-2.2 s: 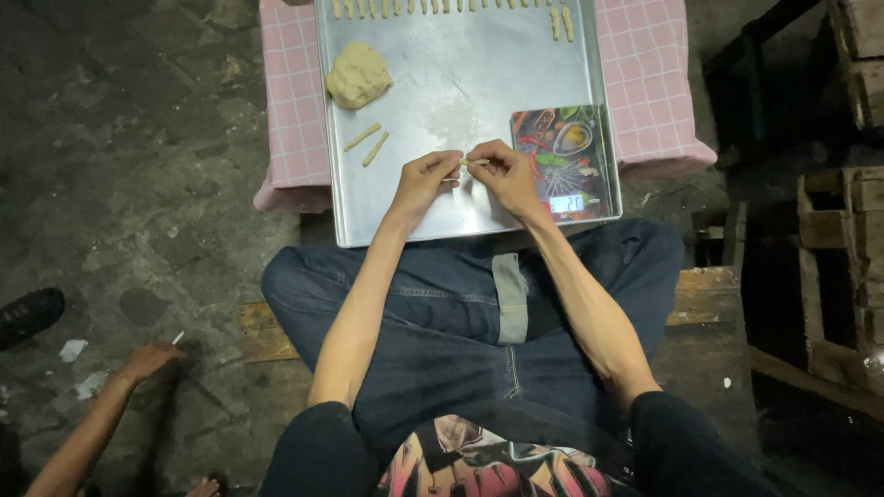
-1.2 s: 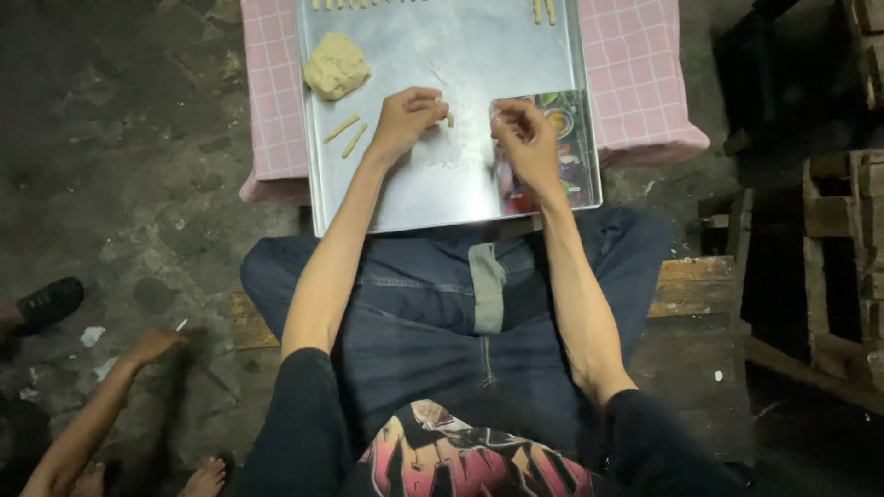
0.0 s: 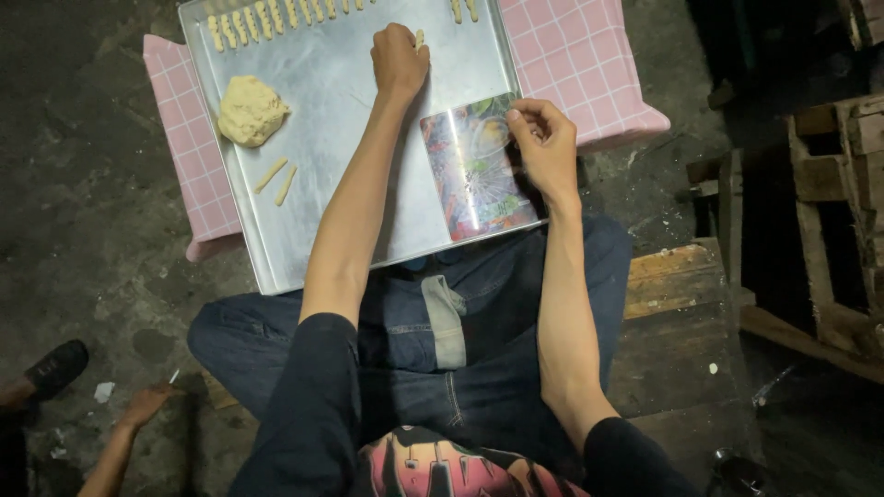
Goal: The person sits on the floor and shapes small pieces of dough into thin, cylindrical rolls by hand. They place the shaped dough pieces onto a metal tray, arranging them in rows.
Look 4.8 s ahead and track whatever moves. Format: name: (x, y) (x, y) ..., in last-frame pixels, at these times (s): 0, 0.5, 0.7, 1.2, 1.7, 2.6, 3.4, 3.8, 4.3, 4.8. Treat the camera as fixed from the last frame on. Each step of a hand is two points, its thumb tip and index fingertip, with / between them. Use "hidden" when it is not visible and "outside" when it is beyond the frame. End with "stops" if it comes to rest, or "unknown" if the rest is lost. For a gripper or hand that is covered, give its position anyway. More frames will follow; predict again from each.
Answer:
ridged dough stick: (420, 41) (427, 29) (430, 23) (438, 10) (439, 7) (450, 12) stops
smooth thin dough stick: (286, 185) (286, 185) (286, 185) (286, 185) (286, 185) (286, 185) (291, 195) (295, 194) (428, 155) (477, 154)
left hand: (418, 50)/(408, 60) (418, 21)/(409, 36) (426, 3)/(416, 18) (421, 14)/(425, 34) (426, 21)/(438, 31) (420, 26)/(430, 25) (188, 184)/(183, 182) (183, 172)/(185, 171) (191, 177)/(191, 179) (207, 179)/(205, 179)
right hand: (512, 113)/(510, 106) (513, 109)/(507, 106) (515, 109)/(509, 107) (517, 109)/(511, 108) (518, 107)/(510, 107) (520, 112)/(513, 110) (302, 203)/(285, 200) (289, 204)/(289, 201) (408, 163)/(416, 172) (521, 116)/(520, 105)

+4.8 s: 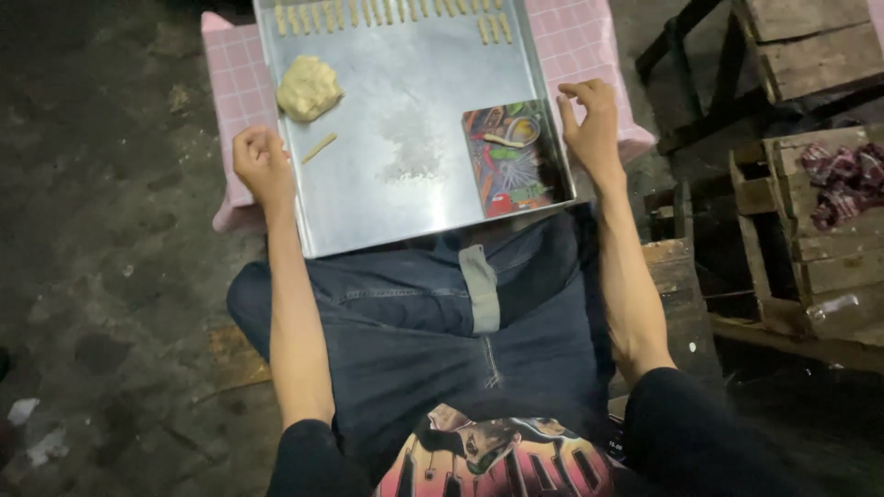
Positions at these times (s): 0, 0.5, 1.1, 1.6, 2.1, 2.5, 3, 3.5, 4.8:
smooth thin dough stick: (504, 141) (504, 141) (503, 138) (419, 168) (394, 172) (393, 159) (392, 142) (406, 169) (418, 173)
left hand: (268, 130)/(265, 132) (272, 131)/(248, 129) (272, 126)/(256, 128) (289, 132)/(289, 137) (299, 130)/(307, 135) (302, 130)/(308, 132) (307, 135)/(312, 137) (399, 187)/(395, 173) (416, 176)/(413, 175)
right hand: (561, 97)/(559, 89) (548, 127)/(549, 121) (499, 136)/(503, 136) (427, 164)/(422, 164) (394, 200)/(393, 174) (354, 165)/(379, 133) (358, 161)/(381, 123) (427, 176)/(421, 157) (421, 178)/(419, 174)

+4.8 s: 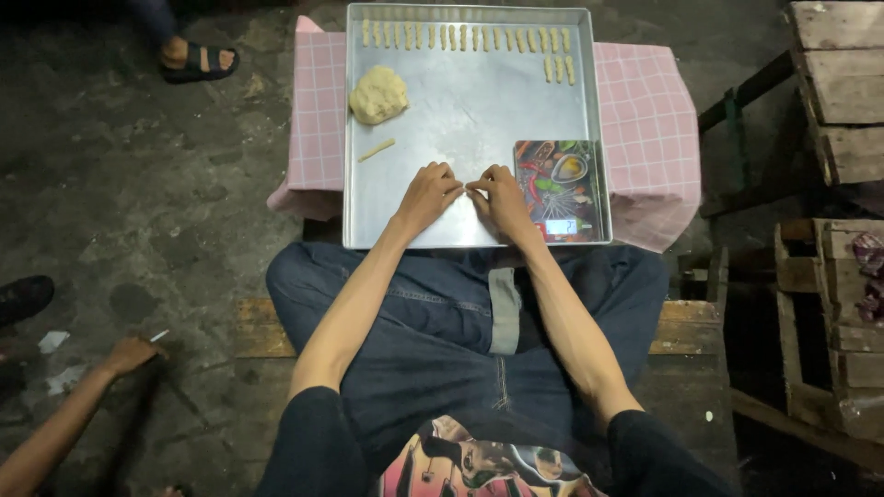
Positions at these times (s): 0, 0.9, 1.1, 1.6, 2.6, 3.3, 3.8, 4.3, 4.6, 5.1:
left hand: (464, 190)/(461, 189) (459, 193)/(455, 194) (457, 193)/(452, 191) (449, 194)/(444, 193) (444, 191)/(442, 191) (445, 187)/(440, 188) (454, 186)/(448, 186) (414, 150)/(412, 150) (411, 152)/(410, 150) (417, 161)/(414, 156)
right hand: (468, 194)/(467, 189) (458, 198)/(457, 188) (456, 195)/(456, 192) (451, 193)/(449, 193) (454, 190)/(453, 192) (456, 190)/(456, 191) (473, 203)/(467, 184) (418, 189)/(446, 164) (418, 134)/(447, 106) (418, 195)/(449, 164)

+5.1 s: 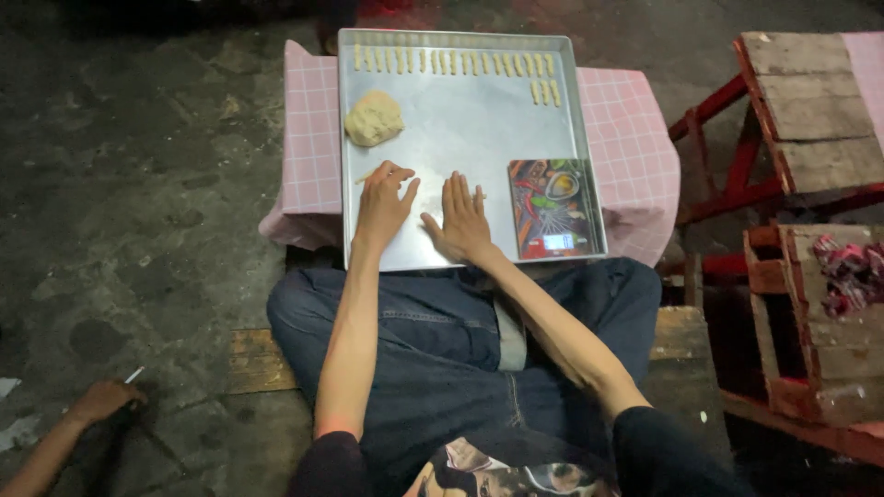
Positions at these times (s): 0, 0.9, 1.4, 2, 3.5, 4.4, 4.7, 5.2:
smooth thin dough stick: (464, 196) (471, 181) (468, 193) (466, 216) (461, 214) (488, 215) stops
left hand: (419, 181)/(414, 176) (425, 190)/(419, 183) (426, 194)/(420, 190) (446, 222)/(443, 210) (445, 207)/(438, 221) (483, 213)/(479, 212) (488, 215)/(486, 208) (486, 215)/(486, 200)
right hand: (419, 215)/(446, 183) (430, 180)/(452, 152) (427, 200)/(452, 169) (491, 217)/(490, 208) (474, 214)/(471, 209) (488, 216)/(490, 214) (491, 216)/(493, 213) (493, 209)/(494, 209)

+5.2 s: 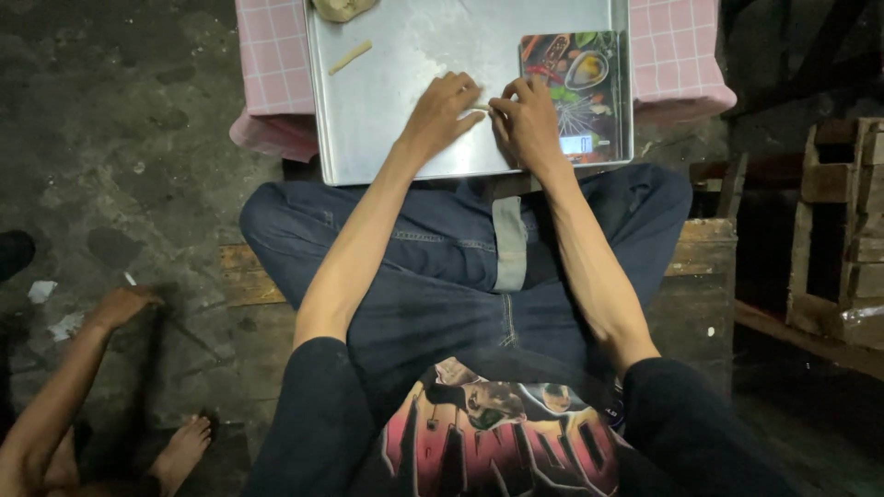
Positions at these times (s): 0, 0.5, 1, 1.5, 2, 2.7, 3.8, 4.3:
smooth thin dough stick: (485, 108) (456, 101) (455, 102) (454, 103) (471, 107) (457, 110) (443, 111) (467, 89)
left hand: (483, 113)/(483, 93) (412, 53)/(415, 42) (390, 44)/(390, 21) (434, 93)/(433, 83) (466, 107)/(458, 110) (456, 114)/(451, 113) (442, 110)/(438, 113) (421, 79)/(416, 72)
right hand: (491, 105)/(491, 105) (437, 147)/(457, 101) (410, 29)/outside (444, 142)/(469, 100) (475, 104)/(474, 103) (465, 111)/(464, 109) (451, 112)/(449, 113) (421, 127)/(443, 87)

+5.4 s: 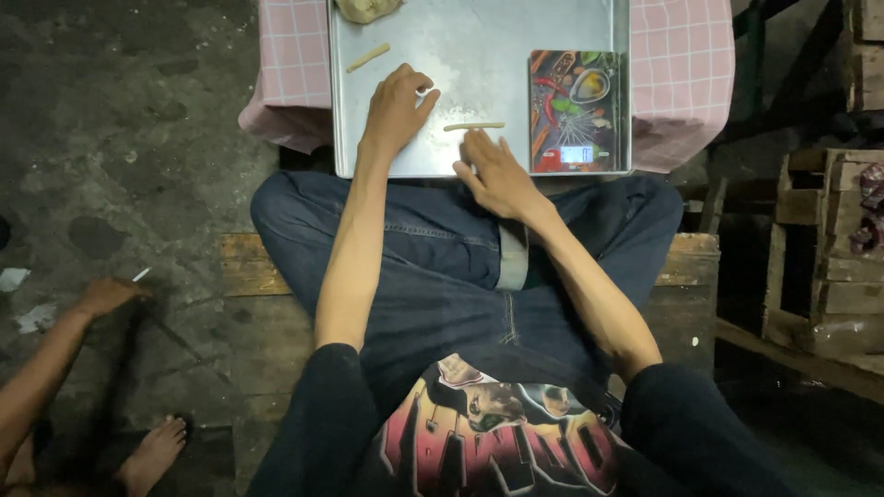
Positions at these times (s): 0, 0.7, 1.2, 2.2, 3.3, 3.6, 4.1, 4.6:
smooth thin dough stick: (474, 126) (478, 70) (475, 113) (473, 122) (460, 122) (476, 121) (493, 118) (490, 117)
left hand: (436, 90)/(431, 90) (435, 84)/(431, 78) (458, 114)/(458, 99) (470, 125)/(465, 124) (450, 131)/(452, 113) (471, 121)/(465, 124) (475, 106)/(468, 121) (485, 114)/(475, 119)
right hand: (454, 167)/(462, 136) (447, 42)/(476, 3) (474, 139)/(491, 93) (477, 119)/(479, 123) (468, 126)/(468, 112) (484, 121)/(482, 119) (508, 118)/(509, 115) (494, 113)/(495, 116)

